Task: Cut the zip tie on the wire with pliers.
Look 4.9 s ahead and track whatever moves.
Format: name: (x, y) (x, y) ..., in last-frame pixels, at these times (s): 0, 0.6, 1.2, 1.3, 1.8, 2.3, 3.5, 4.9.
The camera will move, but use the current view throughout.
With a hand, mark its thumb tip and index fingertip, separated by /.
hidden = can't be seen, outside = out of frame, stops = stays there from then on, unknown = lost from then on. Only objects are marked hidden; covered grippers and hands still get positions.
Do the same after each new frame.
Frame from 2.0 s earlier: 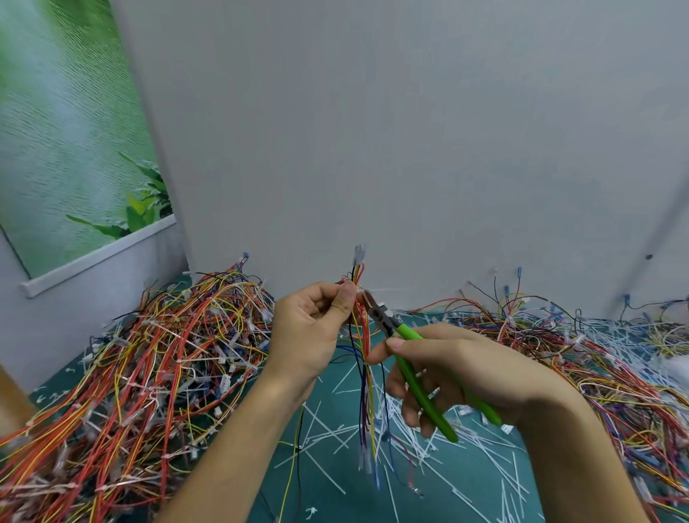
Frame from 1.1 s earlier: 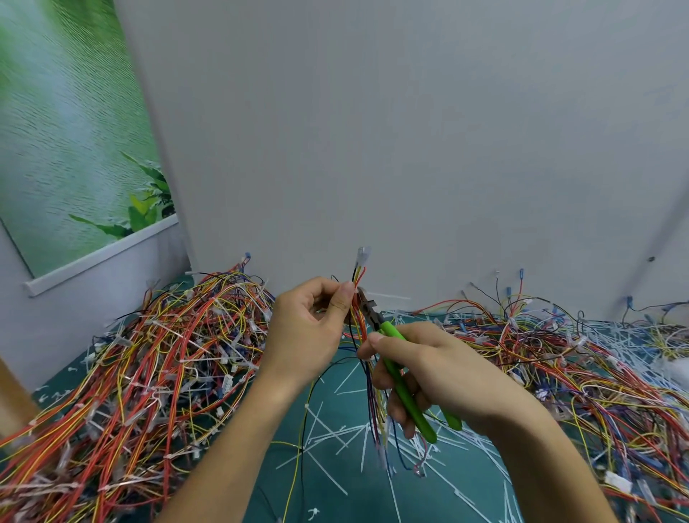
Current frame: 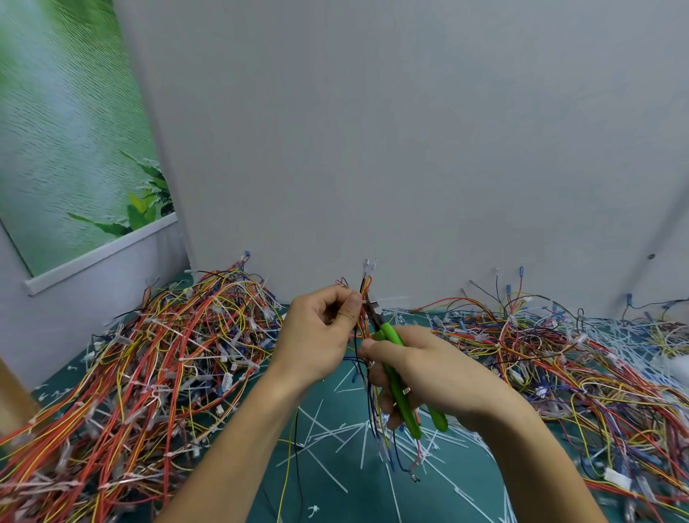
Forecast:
right hand: (360, 342)/(373, 363) (365, 332)/(375, 362) (366, 330)/(366, 356) (366, 328)/(366, 355) (360, 334)/(374, 362) (356, 335)/(362, 359) (363, 342)/(374, 357) (363, 344)/(366, 361)

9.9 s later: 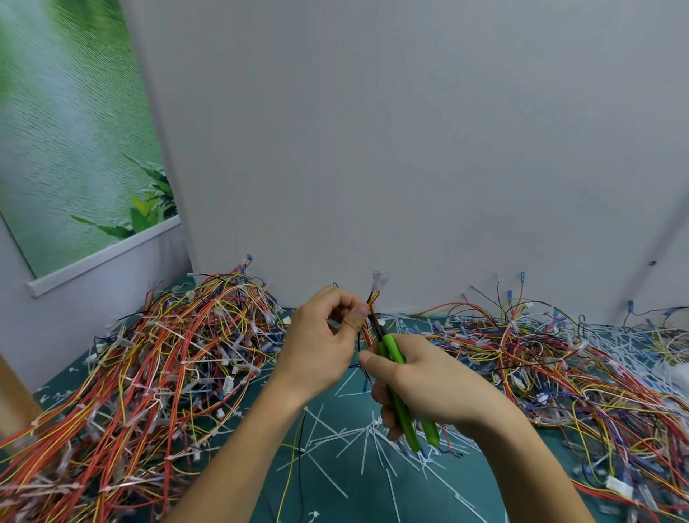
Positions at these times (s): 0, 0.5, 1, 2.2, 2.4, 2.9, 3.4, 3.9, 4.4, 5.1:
right hand: (362, 353)/(378, 373) (364, 355)/(381, 375) (357, 361)/(376, 377) (361, 356)/(369, 373) (357, 360)/(369, 374) (365, 355)/(373, 371) (367, 356)/(375, 373) (353, 359)/(367, 374) (350, 360)/(368, 376) (358, 357)/(375, 377)

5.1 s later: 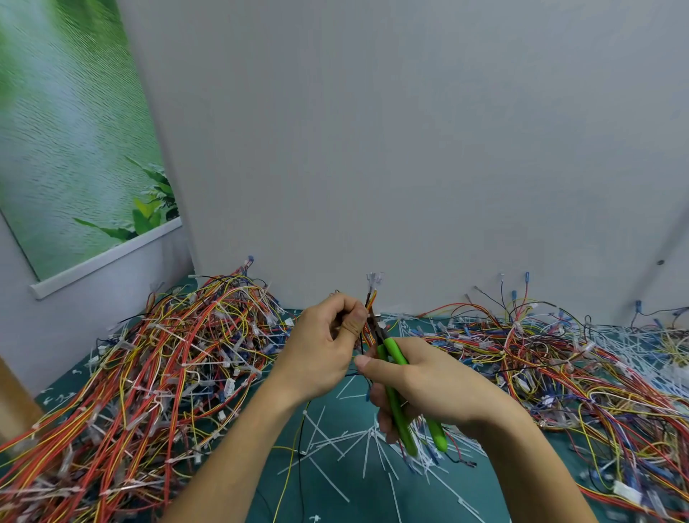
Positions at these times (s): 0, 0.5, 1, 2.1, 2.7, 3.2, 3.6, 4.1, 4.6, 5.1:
right hand: (358, 361)/(376, 380) (372, 354)/(371, 374) (360, 359)/(380, 376) (361, 357)/(380, 382) (374, 352)/(372, 375) (369, 358)/(370, 375) (354, 363)/(374, 382) (361, 363)/(382, 379) (367, 361)/(385, 383) (360, 366)/(377, 381)

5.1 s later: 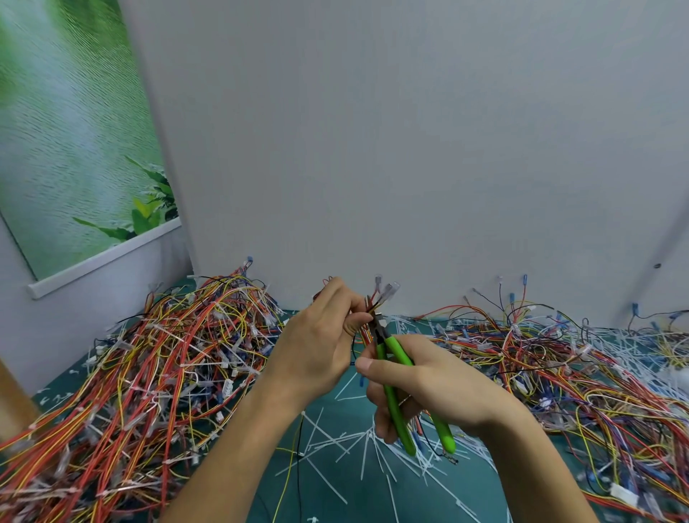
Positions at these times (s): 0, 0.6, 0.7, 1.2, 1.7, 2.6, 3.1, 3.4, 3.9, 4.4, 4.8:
left hand: (365, 308)/(357, 315) (367, 303)/(359, 320) (366, 302)/(363, 321) (363, 298)/(363, 323) (361, 299)/(366, 330) (363, 296)/(362, 316) (363, 301)/(361, 317) (364, 299)/(359, 320) stops
right hand: (359, 367)/(376, 382) (357, 358)/(375, 375) (357, 357)/(374, 372) (357, 356)/(373, 371) (356, 355)/(376, 375) (355, 352)/(376, 373) (353, 359)/(366, 377) (359, 355)/(383, 376) (365, 368)/(368, 375) (356, 359)/(377, 375) (358, 352)/(378, 377)

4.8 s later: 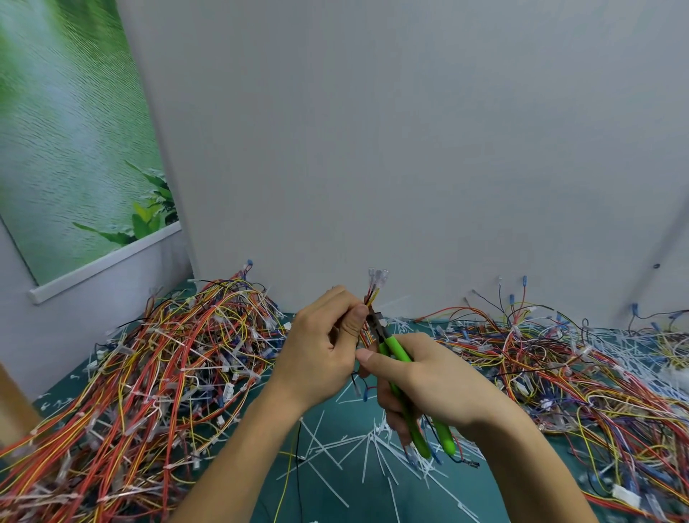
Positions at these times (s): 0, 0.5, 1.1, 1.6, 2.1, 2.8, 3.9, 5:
right hand: (358, 355)/(378, 380) (352, 351)/(372, 377) (359, 355)/(370, 377) (364, 369)/(374, 381) (369, 357)/(381, 375) (372, 355)/(369, 380) (373, 378)/(374, 386) (364, 353)/(375, 377)

